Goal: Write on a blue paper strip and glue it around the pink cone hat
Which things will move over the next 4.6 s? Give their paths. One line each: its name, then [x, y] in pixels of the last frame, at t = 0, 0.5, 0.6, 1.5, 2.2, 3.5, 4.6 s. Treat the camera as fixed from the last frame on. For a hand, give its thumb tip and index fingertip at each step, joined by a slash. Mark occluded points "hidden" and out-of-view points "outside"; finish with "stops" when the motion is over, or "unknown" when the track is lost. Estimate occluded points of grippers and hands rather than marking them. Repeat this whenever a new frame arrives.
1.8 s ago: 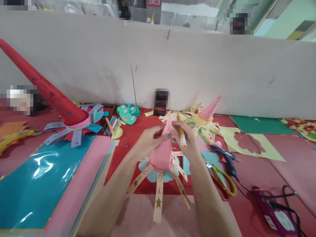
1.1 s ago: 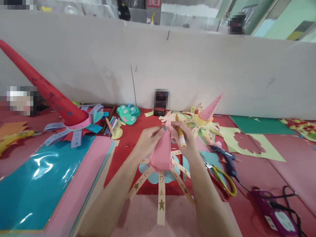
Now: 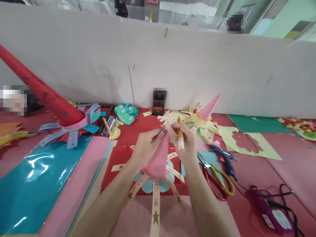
pink paper cone hat with lettered strips: [159, 158] [166, 160] [167, 164] hidden [159, 155] stops
gold marker pen: [180, 137] [180, 135] [181, 135] [199, 144] [189, 149] [184, 149] [186, 148]
left hand: [164, 131]/[160, 142] [169, 133]/[171, 132] [166, 132]/[171, 130] unknown
right hand: [167, 129]/[170, 133] [168, 128]/[172, 132] [169, 127]/[172, 132] [186, 128]/[179, 131] [173, 131]/[170, 130] [168, 134]/[173, 145] [170, 132]/[173, 141]

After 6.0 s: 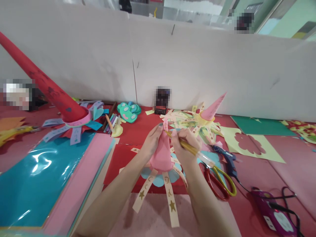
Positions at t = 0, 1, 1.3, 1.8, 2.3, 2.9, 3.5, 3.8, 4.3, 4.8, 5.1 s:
gold marker pen: [191, 148] [194, 148] [195, 147] [199, 150] [194, 146] [193, 144] [190, 146] [194, 145] [193, 144] [193, 145] [191, 148]
right hand: [173, 133]/[179, 145] [179, 130]/[184, 144] [182, 130]/[186, 144] [185, 132]/[182, 143] [179, 130]/[178, 141] [179, 129]/[177, 137] [176, 131]/[176, 138] [180, 129]/[178, 136] [181, 129]/[177, 134] [178, 129]/[180, 141] [175, 132]/[178, 142]

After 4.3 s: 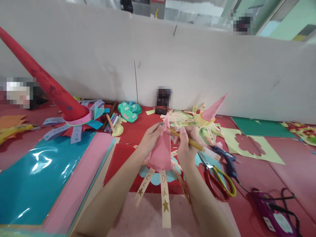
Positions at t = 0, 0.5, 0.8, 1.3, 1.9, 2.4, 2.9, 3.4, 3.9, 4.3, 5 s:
pink paper cone hat with lettered strips: [161, 150] [161, 149] [161, 149] [161, 149] [161, 150] [160, 149] [160, 149] [160, 149] [160, 150] [160, 149] [156, 142]
gold marker pen: [195, 144] [194, 145] [192, 148] [188, 147] [190, 148] [188, 147] [188, 146] [189, 147] [188, 148] [186, 149] [182, 136]
left hand: [164, 125]/[166, 125] [164, 125]/[166, 123] [165, 125]/[166, 124] [164, 124]/[166, 123] [165, 124]/[168, 124] [164, 123]/[167, 124] [163, 124]/[166, 124] [163, 124]/[166, 124] [164, 124]/[167, 124] [162, 124]/[165, 123] [153, 118]/[156, 118]
right hand: [182, 128]/[178, 134] [179, 129]/[181, 141] [176, 132]/[179, 142] [173, 132]/[180, 145] [174, 132]/[181, 145] [173, 133]/[179, 145] [174, 131]/[179, 145] [175, 132]/[181, 146] [172, 134]/[178, 145] [171, 135]/[178, 147] [172, 128]/[172, 126]

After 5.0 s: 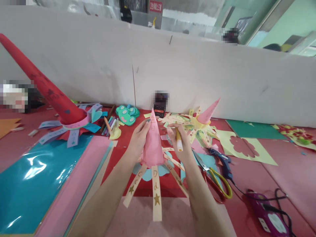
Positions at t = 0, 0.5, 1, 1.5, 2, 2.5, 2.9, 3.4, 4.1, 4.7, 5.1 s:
pink paper cone hat with lettered strips: [153, 145] [153, 143] [156, 140] [157, 139] [160, 139] [157, 137] [160, 137] [162, 141] stops
gold marker pen: [179, 139] [168, 145] [170, 142] [173, 142] [177, 142] [197, 137] [196, 144] [196, 152] [188, 149] stops
left hand: [151, 121]/[153, 121] [149, 119]/[152, 120] [154, 122]/[160, 121] [157, 121]/[162, 123] [162, 127]/[163, 125] [162, 128]/[159, 122] [164, 127]/[162, 125] [170, 135]/[166, 129] [173, 144]/[173, 131] stops
right hand: [169, 130]/[168, 129] [154, 144]/[155, 139] [156, 141]/[157, 134] [160, 138]/[160, 135] [163, 138]/[164, 135] [184, 127]/[180, 128] [188, 128]/[173, 127] [177, 135]/[172, 138] [172, 135]/[177, 146] [171, 136]/[179, 150] [171, 137]/[177, 149]

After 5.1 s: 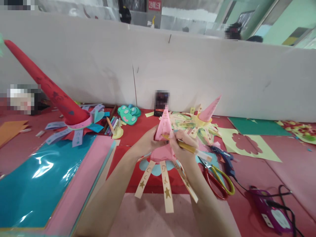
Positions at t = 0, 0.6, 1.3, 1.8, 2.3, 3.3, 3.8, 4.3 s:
pink paper cone hat with lettered strips: [163, 140] [163, 140] [163, 140] [163, 140] [163, 140] [164, 139] [167, 142] [172, 139]
gold marker pen: [187, 147] [191, 146] [191, 147] [193, 149] [191, 147] [196, 139] [187, 137] [195, 134]
left hand: [174, 142]/[173, 129] [171, 142]/[171, 127] [170, 142]/[170, 126] [169, 143]/[170, 127] [168, 142]/[169, 126] [169, 143]/[168, 124] [170, 147]/[174, 137] [171, 148]/[173, 136]
right hand: [171, 134]/[178, 146] [176, 132]/[180, 145] [176, 133]/[182, 147] [178, 132]/[183, 146] [176, 133]/[183, 148] [187, 123]/[182, 122] [170, 131]/[173, 123] [180, 124]/[183, 117]

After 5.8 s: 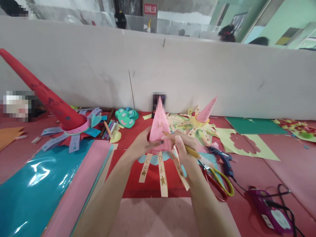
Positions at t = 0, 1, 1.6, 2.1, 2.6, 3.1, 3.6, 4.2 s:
gold marker pen: [191, 151] [185, 149] [186, 149] [184, 151] [184, 150] [186, 150] [187, 150] [184, 150]
right hand: [175, 136]/[165, 142] [169, 137]/[174, 146] [171, 135]/[175, 146] [167, 138]/[172, 147] [168, 138]/[172, 146] [170, 136]/[175, 148] stops

